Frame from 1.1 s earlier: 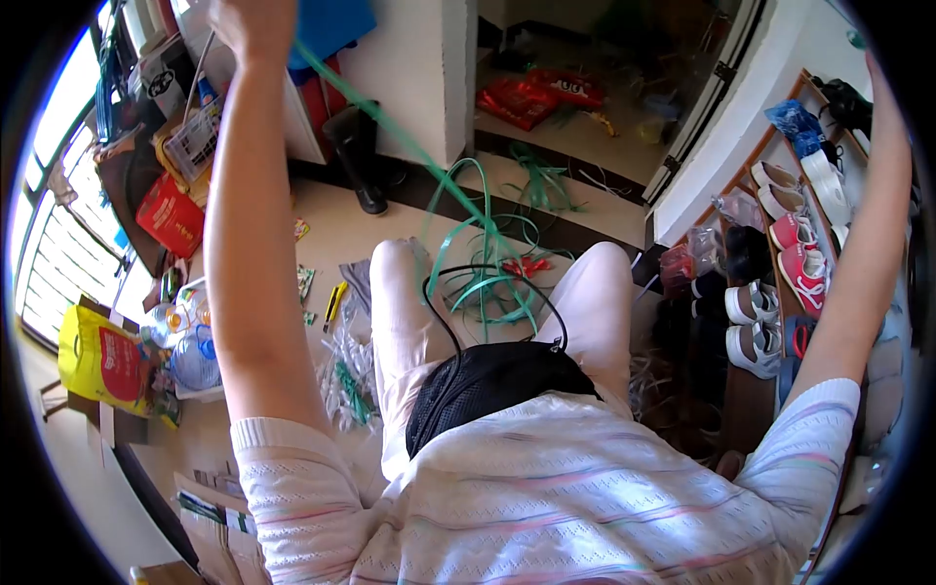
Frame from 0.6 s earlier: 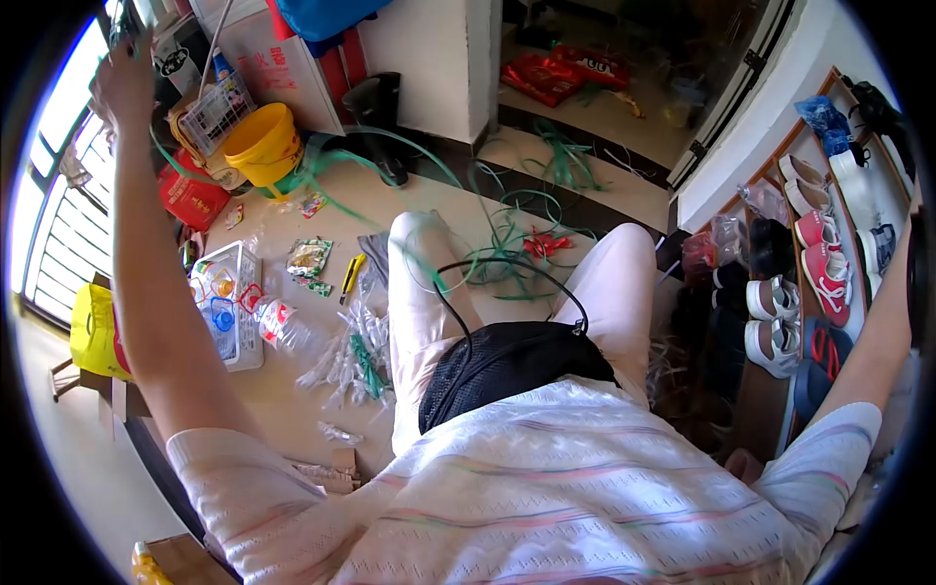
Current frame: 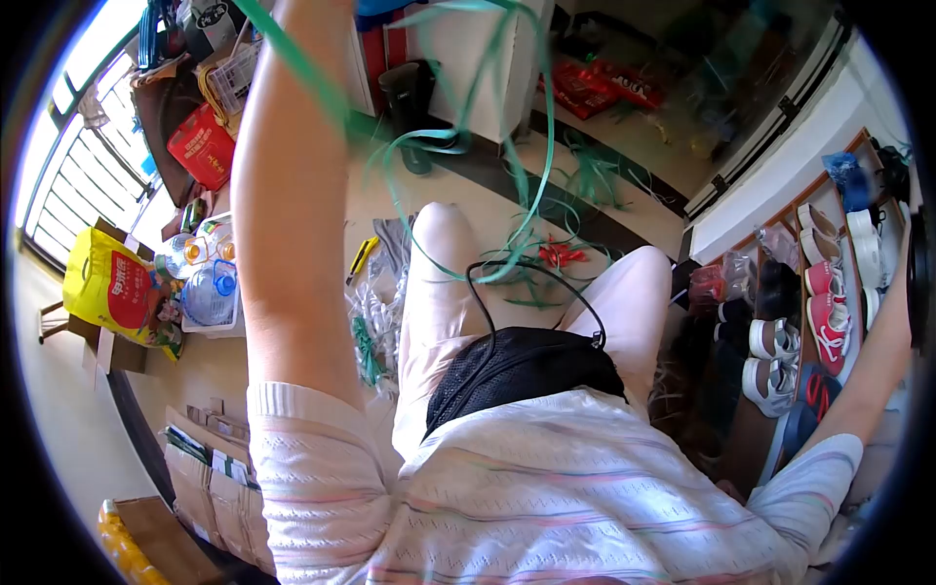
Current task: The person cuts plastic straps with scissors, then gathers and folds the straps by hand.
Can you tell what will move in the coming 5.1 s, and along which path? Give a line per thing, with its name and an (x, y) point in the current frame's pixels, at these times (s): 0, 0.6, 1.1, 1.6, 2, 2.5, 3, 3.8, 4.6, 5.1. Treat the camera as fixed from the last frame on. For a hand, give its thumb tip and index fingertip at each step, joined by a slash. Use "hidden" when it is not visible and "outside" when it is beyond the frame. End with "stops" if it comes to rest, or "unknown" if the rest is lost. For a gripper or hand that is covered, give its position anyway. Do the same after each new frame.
bundle of green plastic straps: hidden (767, 94) (857, 145) (823, 138) (812, 163) (704, 206) (665, 255) (773, 143) (645, 244) (662, 208)
loose tangled green plastic strap: (453, 146) (549, 167) (470, 158) (501, 259) stops

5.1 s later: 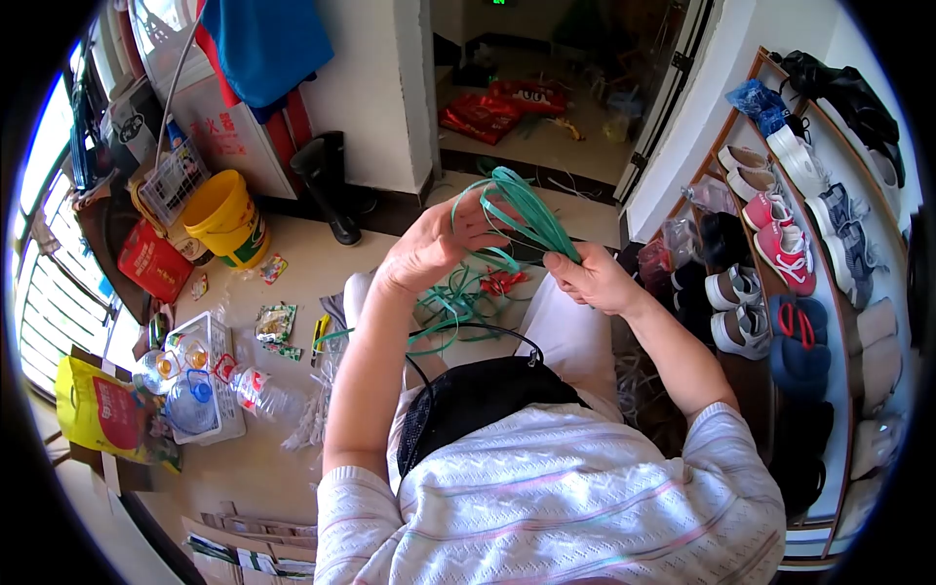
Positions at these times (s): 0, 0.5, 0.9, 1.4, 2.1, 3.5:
bundle of green plastic straps: (532, 219) (519, 229) (519, 220) (494, 221) (514, 196) (713, 105)
left hand: (467, 239)/(506, 189) (519, 201)/(527, 181) (480, 230)/(498, 131) (510, 181)/(499, 204) (538, 147)/(535, 170) (408, 240)/(411, 235)
right hand: (547, 260)/(557, 286) (505, 264)/(535, 292) (531, 262)/(553, 293) (492, 283)/(505, 296) (516, 257)/(506, 277) (707, 126)/(705, 155)

